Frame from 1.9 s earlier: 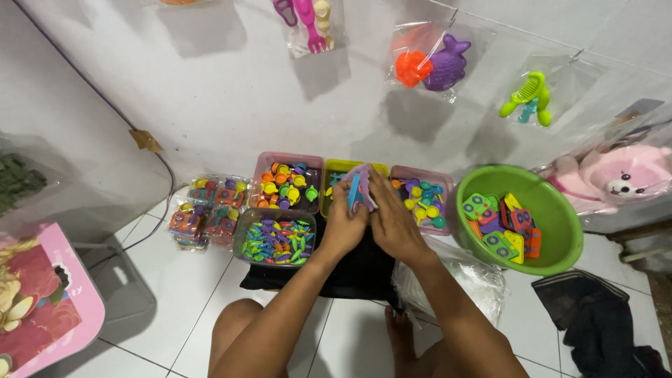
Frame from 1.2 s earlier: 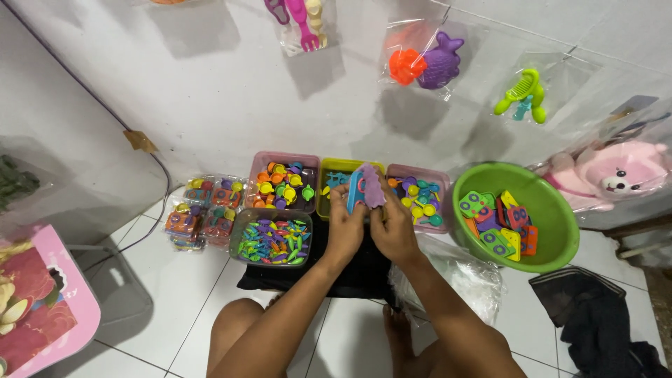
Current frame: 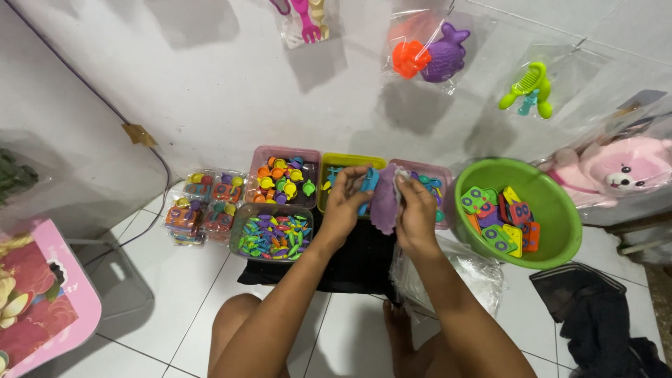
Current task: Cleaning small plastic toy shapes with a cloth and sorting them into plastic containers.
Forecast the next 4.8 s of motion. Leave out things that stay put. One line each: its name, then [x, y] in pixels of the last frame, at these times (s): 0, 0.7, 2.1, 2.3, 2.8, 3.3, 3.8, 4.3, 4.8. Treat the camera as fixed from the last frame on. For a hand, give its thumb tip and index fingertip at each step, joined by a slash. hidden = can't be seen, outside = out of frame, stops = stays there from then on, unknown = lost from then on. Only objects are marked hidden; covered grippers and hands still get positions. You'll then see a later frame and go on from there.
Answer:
purple and white cloth: [385, 198] [390, 195] [369, 183] [371, 190] [364, 185] [376, 193] [361, 194] [374, 183] [387, 204]
blue toy stove: [368, 189] [356, 189] [352, 193] [355, 193] [343, 187] [342, 185] [336, 189] [360, 202] [363, 203]
left hand: [372, 193]/[368, 169] [349, 181]/[351, 166] [346, 184]/[354, 162] [349, 185]/[356, 163] [328, 177]/[333, 163] [327, 174]/[334, 163] [328, 177]/[333, 166] [348, 179]/[363, 170] [359, 187]/[367, 177]
right hand: [401, 178]/[399, 182] [412, 177]/[409, 181] [370, 195]/[366, 182] [373, 193]/[370, 181] [365, 204]/[355, 192] [386, 204]/[383, 198] [343, 218]/[333, 207] [367, 199]/[360, 185] [397, 192]/[392, 190]

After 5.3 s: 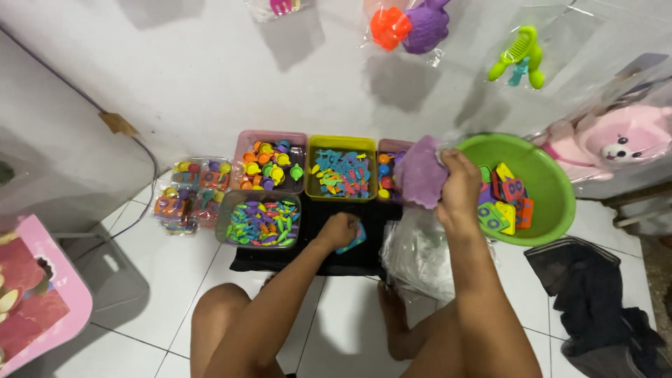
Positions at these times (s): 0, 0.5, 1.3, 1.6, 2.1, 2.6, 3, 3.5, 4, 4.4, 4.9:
purple and white cloth: [421, 173] [371, 195] [350, 178] [335, 174] [340, 159] [353, 169] [346, 164] [327, 157] [348, 169] [329, 149] [339, 161]
blue toy stove: [352, 237] [336, 233] stops
yellow toy pan: hidden hidden hidden [408, 172] [345, 153] hidden hidden hidden hidden hidden hidden
left hand: [356, 226]/[358, 223] [353, 206]/[354, 199] [351, 181]/[353, 169] [343, 167]/[346, 156] [344, 162]/[340, 151] [358, 175]/[358, 161] [347, 170]/[352, 158] [333, 156]/[328, 147] [351, 174]/[351, 160] [329, 156]/[329, 148] [338, 169]/[341, 161]
right hand: [448, 153]/[444, 153] [402, 159]/[401, 161] [401, 199]/[416, 191] [414, 182]/[415, 182] [358, 171]/[355, 168] [377, 174]/[370, 161] [377, 169]/[370, 165] [349, 170]/[342, 163] [370, 169]/[364, 157] [344, 174]/[343, 166] [361, 168]/[353, 168]

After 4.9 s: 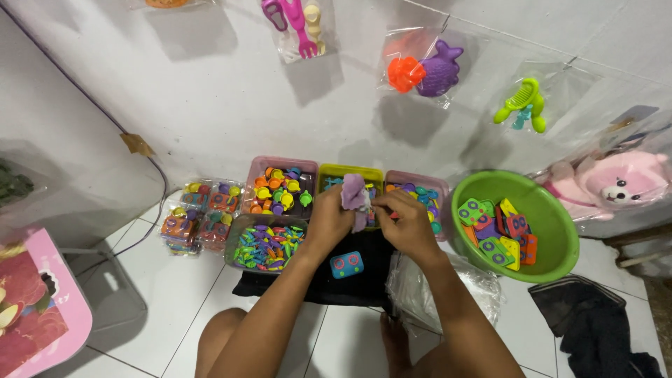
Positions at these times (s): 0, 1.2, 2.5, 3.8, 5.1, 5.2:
yellow toy pan: hidden [354, 187] [366, 192] [365, 183] stops
left hand: [353, 204]/[357, 197] [352, 199]/[347, 191] [347, 207]/[353, 194] [365, 193]/[367, 209] [356, 204]/[359, 206] [364, 204]/[367, 197]
right hand: [377, 205]/[369, 204] [358, 216]/[363, 209] [382, 211]/[379, 203] [373, 213]/[373, 210] [389, 207]/[387, 202] [381, 209]/[381, 204]

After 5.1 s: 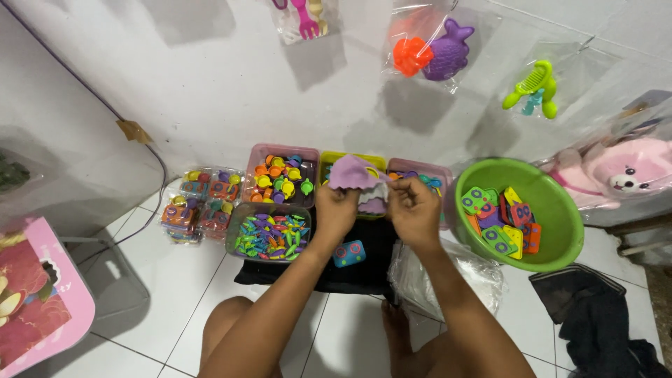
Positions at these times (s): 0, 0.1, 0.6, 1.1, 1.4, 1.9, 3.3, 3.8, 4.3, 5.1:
purple and white cloth: [358, 180] [359, 179] [359, 184] [364, 195] [349, 180] [322, 159] [298, 168] [341, 171] [347, 171] [360, 174]
yellow toy pan: [373, 173] [370, 171] [377, 175] [410, 174] [382, 231] [377, 250] stops
blue toy cutlery set: hidden hidden hidden hidden hidden hidden [369, 159] [349, 155] [362, 155] [369, 158]
left hand: [358, 189]/[361, 191] [366, 189]/[369, 182] [362, 196]/[361, 181] [360, 207]/[364, 193] [317, 169]/[331, 163] [287, 161]/[304, 150] [287, 157]/[301, 149] [334, 163]/[337, 158] [347, 170]/[341, 155] [372, 183]/[354, 167]
right hand: [391, 193]/[389, 187] [382, 195]/[383, 189] [387, 185]/[388, 180] [421, 174]/[420, 172] [388, 226]/[390, 226] [375, 206]/[375, 204] [377, 156]/[377, 153] [342, 194]/[343, 196] [383, 177]/[383, 183] [382, 184]/[386, 176]

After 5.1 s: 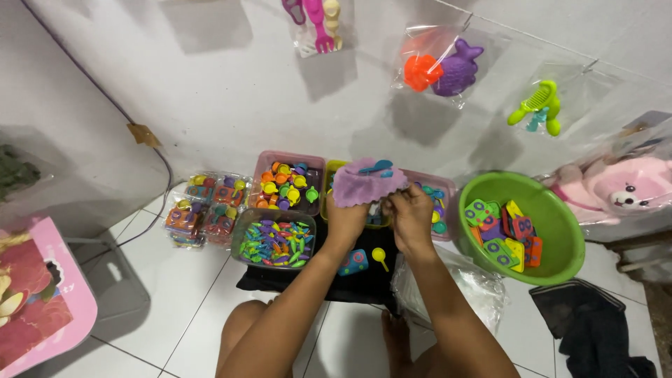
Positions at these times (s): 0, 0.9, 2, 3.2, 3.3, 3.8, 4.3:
purple and white cloth: [366, 183] [376, 194] [371, 196] [373, 207] stops
blue toy cutlery set: [376, 168] [390, 182] [393, 198] [393, 221] stops
left hand: [379, 193]/[361, 176] [380, 200]/[376, 188] [373, 192]/[364, 181] [370, 208]/[379, 192] [383, 195]/[381, 187] [380, 205]/[377, 205] [373, 200]/[375, 204]
right hand: [387, 193]/[392, 186] [398, 191]/[399, 192] [424, 179]/[414, 178] [388, 201]/[393, 189] [386, 201]/[391, 190] [390, 196]/[391, 187] [393, 195]/[395, 188]

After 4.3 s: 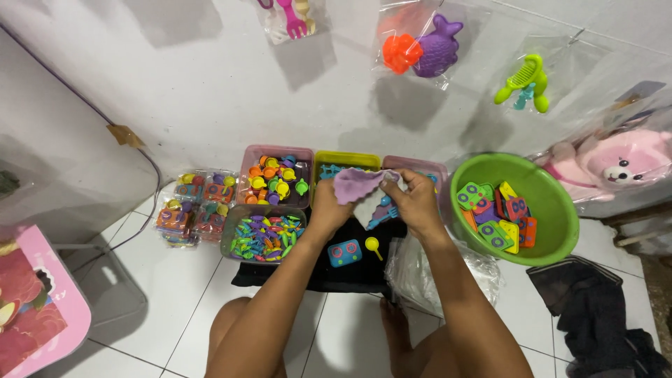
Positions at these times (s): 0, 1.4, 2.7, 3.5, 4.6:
purple and white cloth: [363, 191] [360, 180] [380, 195] [374, 194] [373, 194]
blue toy cutlery set: [384, 206] [382, 180] [383, 164] hidden [389, 163]
left hand: [360, 189]/[362, 192] [354, 184]/[359, 177] [375, 186]/[369, 182] [372, 182]/[369, 177] [376, 191]/[371, 184]
right hand: [380, 183]/[382, 175] [393, 175]/[398, 170] [394, 184]/[397, 172] [391, 183]/[388, 175] [392, 177]/[395, 170]

